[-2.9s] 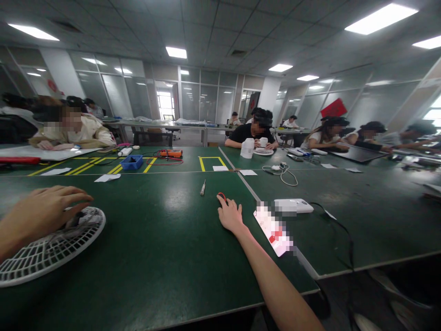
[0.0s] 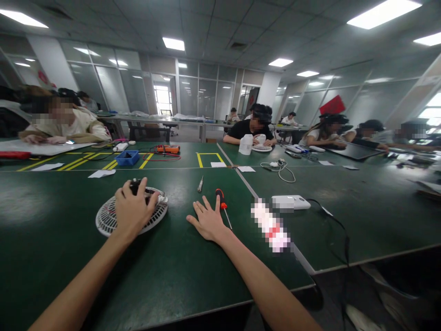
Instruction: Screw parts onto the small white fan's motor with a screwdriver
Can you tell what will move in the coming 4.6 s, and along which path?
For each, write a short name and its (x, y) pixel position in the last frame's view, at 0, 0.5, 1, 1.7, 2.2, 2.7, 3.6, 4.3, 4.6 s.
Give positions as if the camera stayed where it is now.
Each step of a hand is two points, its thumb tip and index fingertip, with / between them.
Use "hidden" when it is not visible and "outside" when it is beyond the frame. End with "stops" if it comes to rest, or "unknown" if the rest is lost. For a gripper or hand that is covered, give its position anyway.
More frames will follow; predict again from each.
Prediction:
small white fan grille with black motor: (132, 209) (175, 205) stops
red and black screwdriver: (223, 205) (223, 205) (223, 205) (223, 205) (223, 205) (223, 205) (218, 196) (214, 194) (217, 193)
left hand: (156, 191)/(144, 179) (193, 200)/(187, 178) (191, 209)/(195, 193) (188, 207)/(193, 204) (188, 207)/(192, 203) (189, 206)/(192, 203) (184, 205)/(186, 203) (182, 204)/(182, 200) (182, 204)/(182, 198)
right hand: (187, 215)/(191, 204) (211, 194)/(206, 194) (211, 193)/(217, 176) (197, 204)/(196, 181) (197, 204)/(193, 183) (196, 205)/(191, 185) (218, 200)/(221, 192) (217, 193)/(221, 188) (219, 194)/(227, 187)

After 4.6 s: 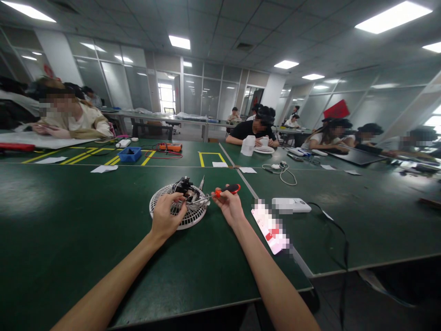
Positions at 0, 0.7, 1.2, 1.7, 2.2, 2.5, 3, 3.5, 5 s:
left hand: (183, 202)/(183, 196) (185, 203)/(184, 197) (184, 202)/(184, 198) (187, 201)/(185, 191) (183, 197)/(174, 182) (181, 196)/(173, 183) (181, 196)/(174, 184) (184, 197)/(176, 181) (183, 195)/(172, 182)
right hand: (221, 194)/(228, 187) (220, 193)/(229, 188) (217, 189)/(226, 189) (218, 186)/(226, 190) (224, 185)/(231, 192) (224, 186)/(232, 192) (222, 186)/(234, 194) (226, 188)/(237, 194) (227, 187)/(233, 192)

